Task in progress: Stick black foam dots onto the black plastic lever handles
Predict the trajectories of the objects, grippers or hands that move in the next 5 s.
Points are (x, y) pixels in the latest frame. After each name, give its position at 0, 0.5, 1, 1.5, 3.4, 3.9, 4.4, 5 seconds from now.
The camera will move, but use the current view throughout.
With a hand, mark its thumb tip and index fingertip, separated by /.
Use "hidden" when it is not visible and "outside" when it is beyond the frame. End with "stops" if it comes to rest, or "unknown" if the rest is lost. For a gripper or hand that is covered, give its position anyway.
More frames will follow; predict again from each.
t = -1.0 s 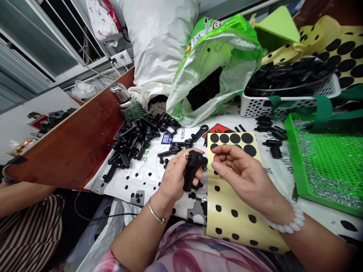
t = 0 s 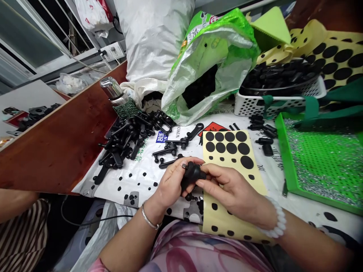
black plastic lever handle: (191, 175) (193, 186) (172, 164) (171, 160) (176, 163) (176, 163) hidden hidden
black plastic lever handle: hidden hidden hidden hidden hidden (109, 146) (179, 151) (202, 162)
black foam dot: (247, 162) (247, 162) (247, 162) (247, 160) hidden hidden hidden (211, 160)
left hand: (187, 159)/(203, 163) (184, 167)/(205, 164) (163, 154)/(176, 152) (159, 155)/(159, 152) (123, 149)/(114, 141) (117, 149)/(103, 140) (185, 157)/(178, 140) (209, 178)/(206, 149)
right hand: (197, 180)/(193, 187) (202, 184)/(208, 202) (215, 170)/(219, 186) (246, 160)/(246, 161) unknown

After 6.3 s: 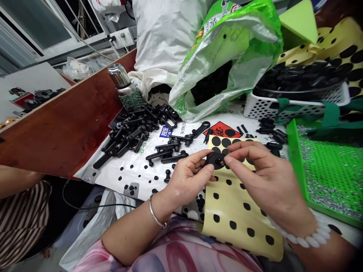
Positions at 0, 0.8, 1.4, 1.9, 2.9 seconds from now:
black plastic lever handle: (210, 161) (209, 169) (209, 172) (214, 169) (175, 149)
left hand: (218, 167)/(215, 151) (215, 159)/(214, 153) (213, 157)/(214, 155) (216, 160)/(216, 156) (173, 142)/(176, 144)
right hand: (228, 157)/(231, 162) (223, 154)/(225, 158) (223, 156)/(227, 160) (220, 154)/(223, 160) (225, 168)/(226, 169)

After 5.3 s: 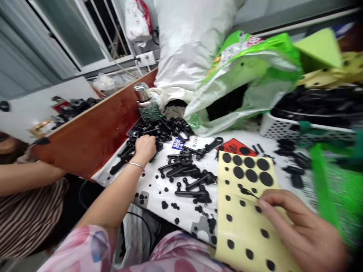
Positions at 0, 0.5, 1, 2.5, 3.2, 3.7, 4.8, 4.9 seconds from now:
black plastic lever handle: (152, 138) (163, 137) (220, 178) (218, 188) (221, 182) (214, 180) (218, 184) (218, 184)
black foam dot: (248, 192) (255, 194) (245, 182) (231, 186) (228, 182) (237, 184) (231, 184) (231, 184)
left hand: (154, 143)/(154, 143) (163, 141)/(163, 144) (222, 183)/(216, 167) (229, 203)/(229, 175) (225, 190)/(226, 174) (221, 191)/(221, 170) (222, 196)/(229, 174) (222, 196)/(229, 174)
right hand: (264, 205)/(266, 208) (266, 201)/(266, 204) (257, 178)/(246, 174) (239, 182)/(234, 177) (234, 178)/(234, 180) (247, 182)/(249, 189) (239, 179)/(239, 184) (238, 179)/(238, 185)

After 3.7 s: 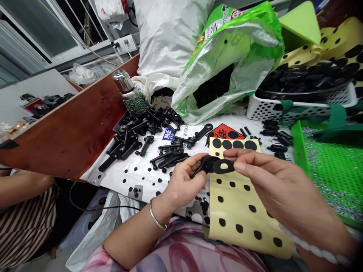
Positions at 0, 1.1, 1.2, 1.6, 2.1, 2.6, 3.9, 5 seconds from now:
black plastic lever handle: (203, 165) (206, 169) (206, 169) (206, 170) (206, 170) (201, 178) (175, 160) hidden
black foam dot: (223, 166) (217, 167) (217, 167) (217, 168) (216, 168) (206, 176) hidden hidden
left hand: (209, 176)/(210, 156) (211, 179)/(217, 158) (211, 180)/(217, 158) (216, 177)/(215, 159) (212, 173)/(213, 161) (202, 167)/(205, 164) (178, 153)/(171, 143) (183, 162)/(168, 139)
right hand: (232, 163)/(234, 170) (225, 162)/(225, 166) (224, 162)/(224, 167) (222, 164)/(222, 168) (224, 166)/(231, 165) (214, 172)/(211, 174) (191, 164)/(195, 168) (199, 145)/(196, 135)

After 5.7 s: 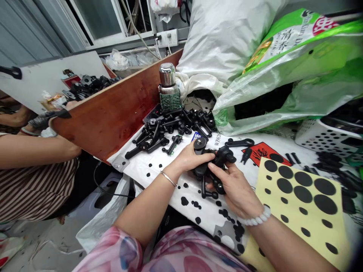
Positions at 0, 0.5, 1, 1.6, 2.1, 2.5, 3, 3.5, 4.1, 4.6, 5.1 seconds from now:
bunch of black lever handles: (211, 165) (210, 163) (108, 230) (111, 233) hidden hidden hidden hidden hidden hidden hidden
black foam dot: (285, 185) (285, 185) (285, 185) (285, 185) (285, 185) (285, 185) (269, 185) (267, 185) (273, 192) (300, 205) (295, 210)
yellow sheet of foam dots: (298, 219) (298, 219) (298, 219) (298, 219) (298, 219) (306, 238) (299, 240) (287, 236) (290, 237) stops
left hand: (215, 154)/(210, 149) (210, 156)/(212, 149) (104, 214)/(107, 200) (90, 214)/(100, 209) (187, 202)/(192, 192) (304, 270)/(297, 214) outside/(273, 222) (281, 226)/(267, 179) (284, 227)/(267, 180) (297, 207)/(289, 182) (312, 218)/(310, 199)
right hand: (208, 161)/(211, 155) (201, 165)/(206, 155) (92, 234)/(100, 221) (119, 204)/(126, 198) unknown

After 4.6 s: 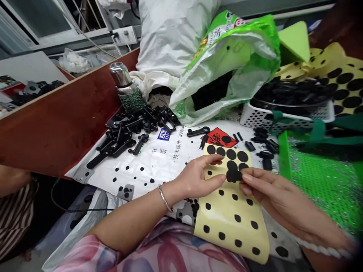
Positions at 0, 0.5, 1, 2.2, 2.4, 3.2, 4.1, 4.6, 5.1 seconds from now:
black plastic lever handle: (140, 144) (140, 144) (140, 144) (140, 144) (140, 144) (189, 163) (198, 168) (209, 172) (210, 178)
black foam dot: (234, 175) (231, 180) (234, 183) (267, 203) (256, 197) (224, 181) (233, 171) (230, 176) (224, 180)
yellow sheet of foam dots: (230, 202) (230, 202) (230, 202) (239, 201) (232, 201) stops
left hand: (227, 177)/(225, 159) (237, 183)/(238, 169) (239, 187)/(235, 168) (221, 178)/(225, 160) (166, 150)/(166, 140) (192, 171)/(194, 156) (210, 178)/(205, 161) (212, 185)/(212, 162) (214, 192)/(219, 167)
right hand: (240, 175)/(238, 180) (240, 175)/(239, 180) (243, 194)/(239, 195) (291, 224)/(296, 226) unknown

